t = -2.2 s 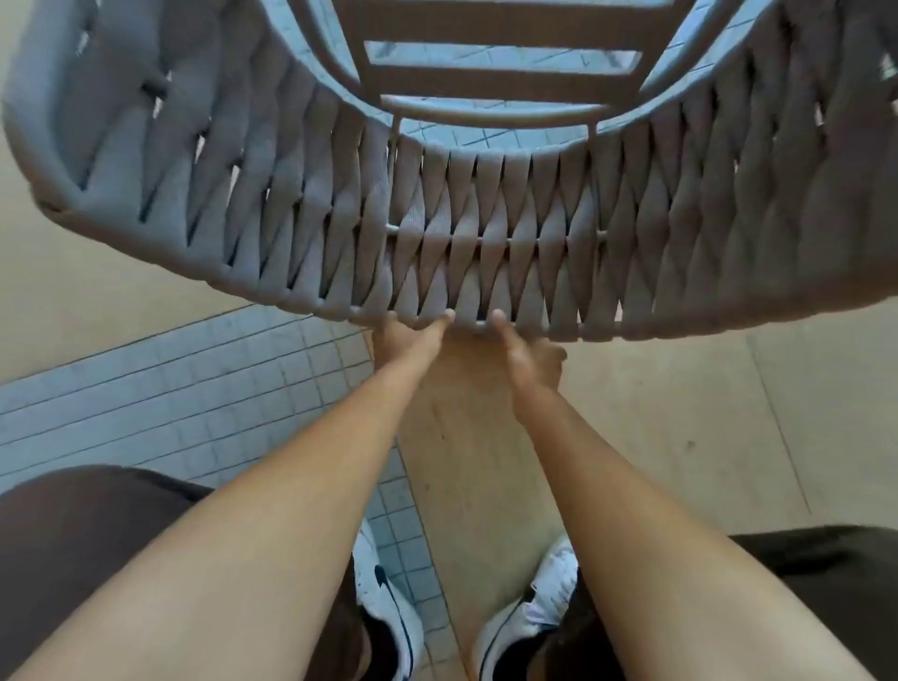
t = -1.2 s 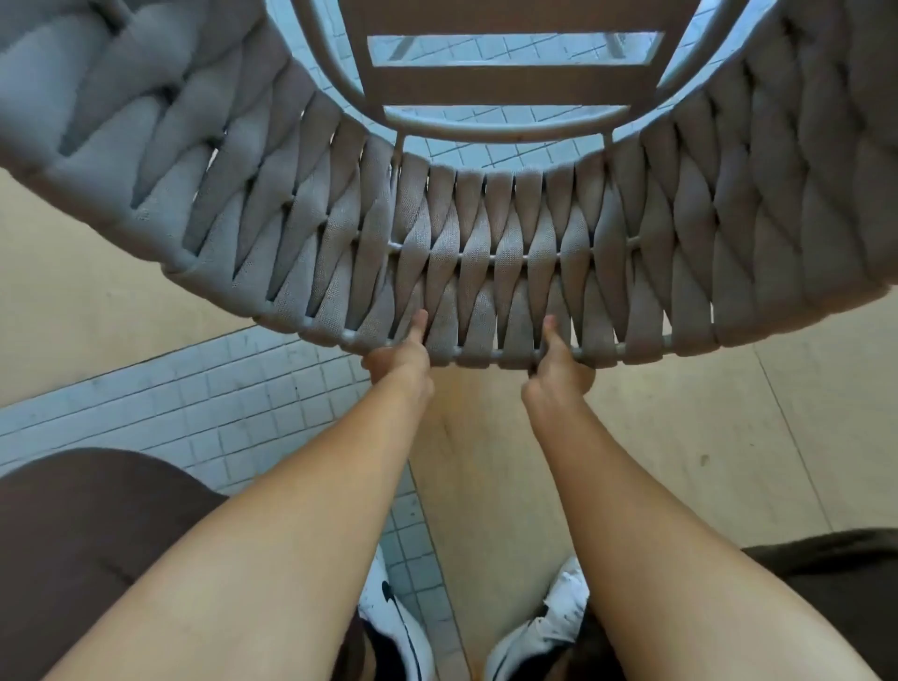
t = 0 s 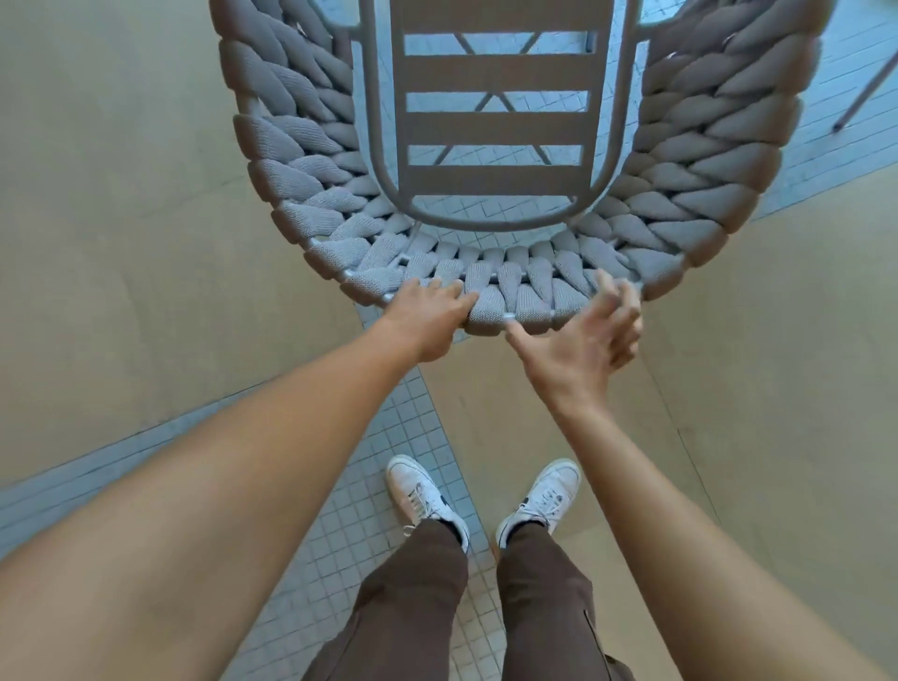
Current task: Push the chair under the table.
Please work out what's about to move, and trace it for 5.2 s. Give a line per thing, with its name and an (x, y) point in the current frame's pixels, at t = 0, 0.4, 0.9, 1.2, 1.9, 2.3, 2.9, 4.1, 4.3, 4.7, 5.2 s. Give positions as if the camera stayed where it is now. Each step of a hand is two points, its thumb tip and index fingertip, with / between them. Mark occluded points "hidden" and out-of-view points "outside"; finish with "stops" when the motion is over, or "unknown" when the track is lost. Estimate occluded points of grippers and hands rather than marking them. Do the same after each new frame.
woven chair with slatted seat: (498, 154) (494, 96) (500, 42) (505, 22) outside outside outside outside outside outside outside
left hand: (441, 320)/(471, 285) (420, 230)/(437, 216) (448, 125)/(454, 111) (440, 83)/(442, 75) outside outside outside outside outside outside outside
right hand: (512, 319)/(597, 272) (463, 250)/(493, 221) (472, 131)/(513, 121) (468, 95)/(508, 80) outside/(491, 14) outside outside outside outside outside outside

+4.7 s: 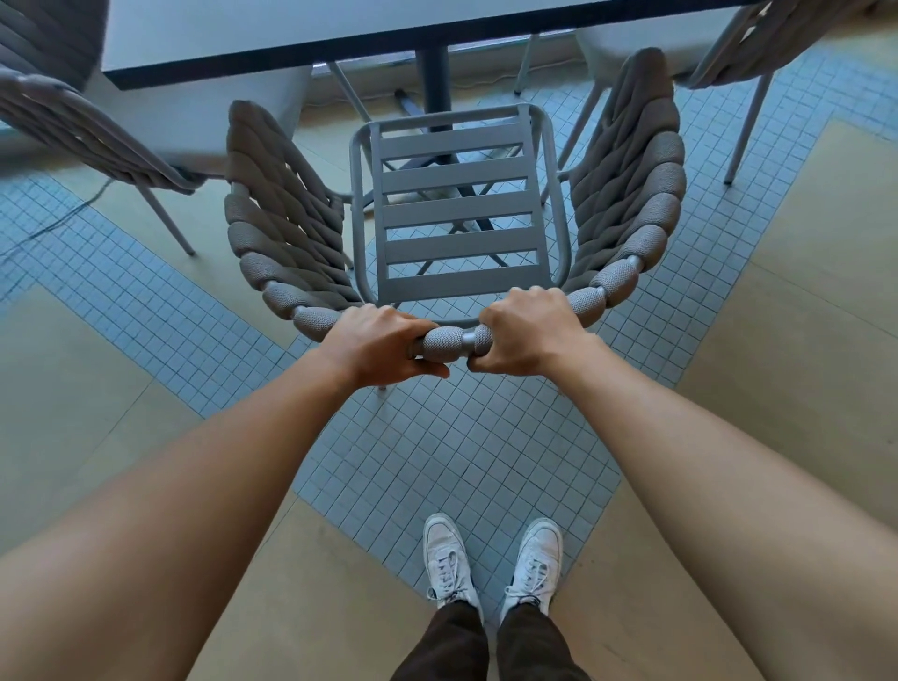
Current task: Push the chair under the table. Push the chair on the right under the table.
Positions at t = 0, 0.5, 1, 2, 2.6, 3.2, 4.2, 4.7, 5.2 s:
woven chair with slatted seat: (457, 225) (457, 219) (452, 285) stops
woven chair with gray cushion: (709, 39) (709, 39) (709, 39) (709, 39) (709, 39) (709, 39) (709, 39) (709, 39) outside
left hand: (451, 370)/(448, 328) (469, 377)/(455, 321) (574, 400)/(562, 305) outside outside outside outside outside outside
right hand: (467, 362)/(496, 341) (471, 368)/(492, 318) (618, 407)/(656, 330) outside outside outside outside outside outside

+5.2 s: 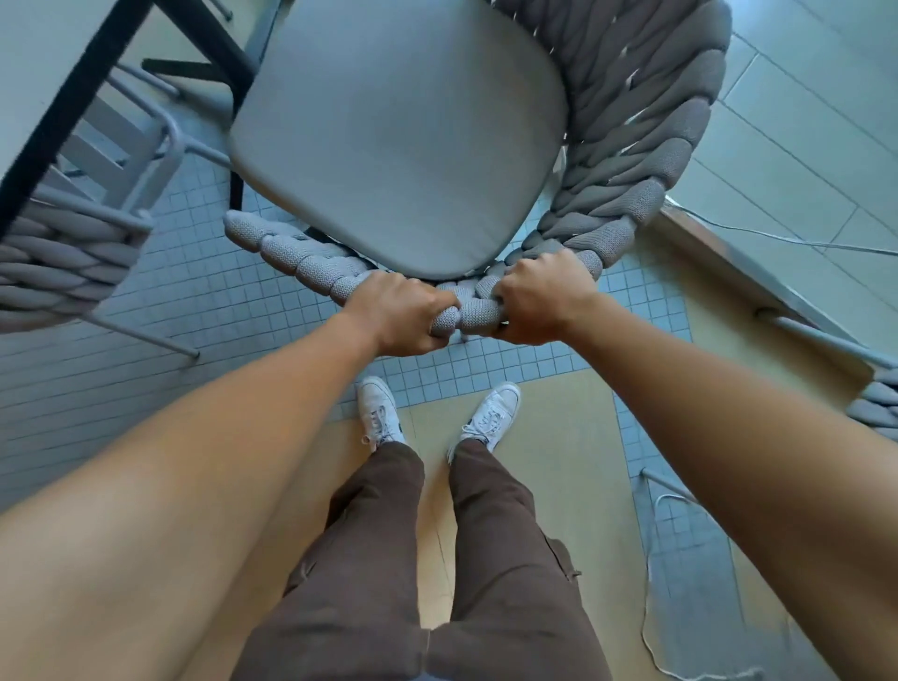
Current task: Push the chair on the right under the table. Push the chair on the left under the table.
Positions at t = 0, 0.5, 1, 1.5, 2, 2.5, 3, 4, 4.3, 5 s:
woven chair with gray cushion: (456, 133) (440, 123) (451, 121) (444, 116) (419, 107) (426, 100) (430, 99) (239, 216) stops
left hand: (449, 333)/(451, 301) (430, 325)/(430, 295) (591, 289)/(551, 233) (564, 270)/(531, 246) (512, 280)/(486, 259) (532, 269)/(506, 243) (554, 275)/(501, 240) (82, 600)/(30, 553) outside outside
right hand: (478, 328)/(508, 299) (454, 329)/(485, 297) (605, 263)/(603, 218) (580, 244)/(590, 204) (538, 250)/(554, 203) (556, 247)/(565, 202) (566, 263)/(542, 202) (80, 616)/(56, 489) outside outside

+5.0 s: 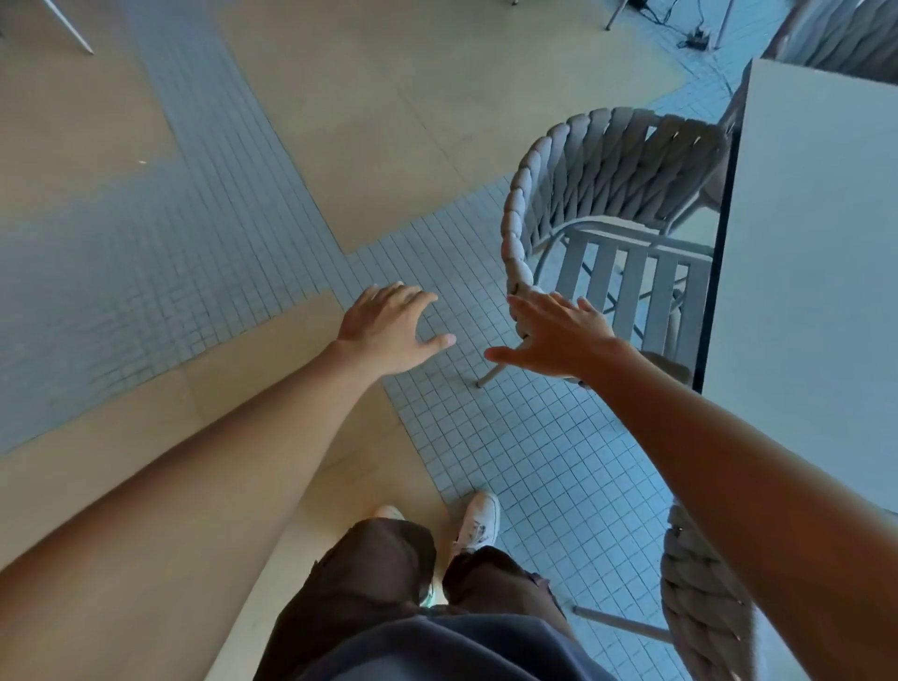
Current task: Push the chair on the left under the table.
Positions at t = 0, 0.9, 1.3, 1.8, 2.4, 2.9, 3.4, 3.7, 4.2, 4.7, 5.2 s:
woven chair with gray cushion: (828, 42) (828, 42) (828, 42) (828, 42) (828, 42) (828, 42) (828, 42) (828, 42) (828, 42) (828, 42) (897, 31)
left hand: (452, 337)/(428, 292) (363, 113)/(363, 89) (432, 51)/(437, 33) outside outside outside outside outside outside outside/(837, 12) outside/(832, 8)
right hand: (486, 354)/(510, 297) (397, 123)/(444, 100) (455, 53)/(497, 43) outside outside outside outside outside outside outside/(807, 38) outside/(790, 39)

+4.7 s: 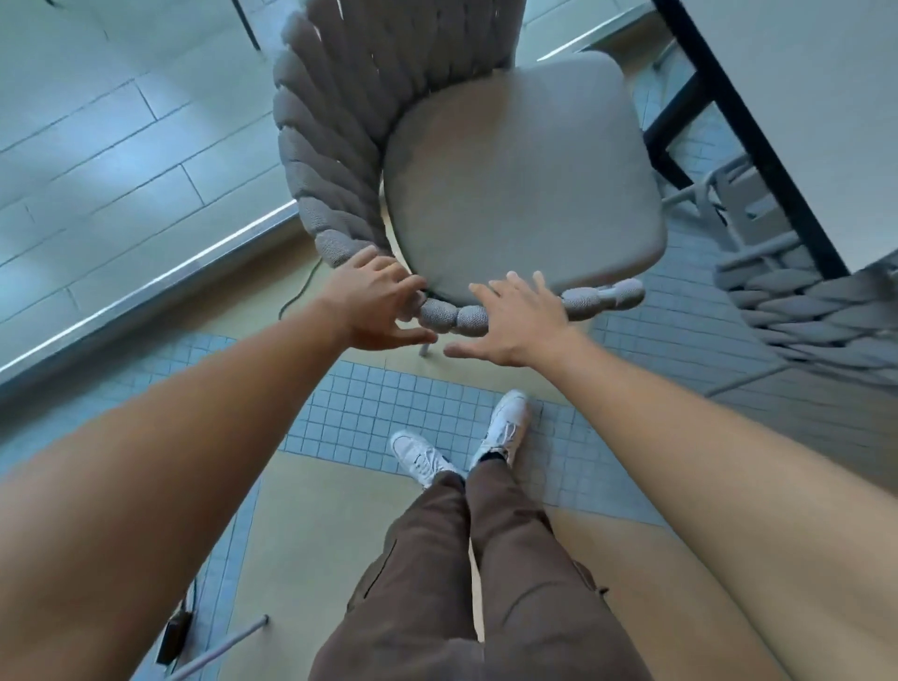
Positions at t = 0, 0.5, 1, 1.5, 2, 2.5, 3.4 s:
woven chair with gray cushion: (477, 168) (490, 167) (509, 164) (502, 157) (491, 160) (505, 153) (530, 132)
left hand: (434, 338)/(416, 287) (465, 335)/(422, 298) (504, 348)/(470, 303) (355, 247)/(375, 203) (352, 265)/(346, 223) (366, 247)/(350, 207) (392, 225)/(392, 191)
right hand: (444, 349)/(477, 295) (473, 338)/(510, 311) (516, 341)/(545, 308) (370, 277)/(418, 245) (359, 284)/(397, 276) (374, 269)/(408, 254) (403, 236)/(437, 231)

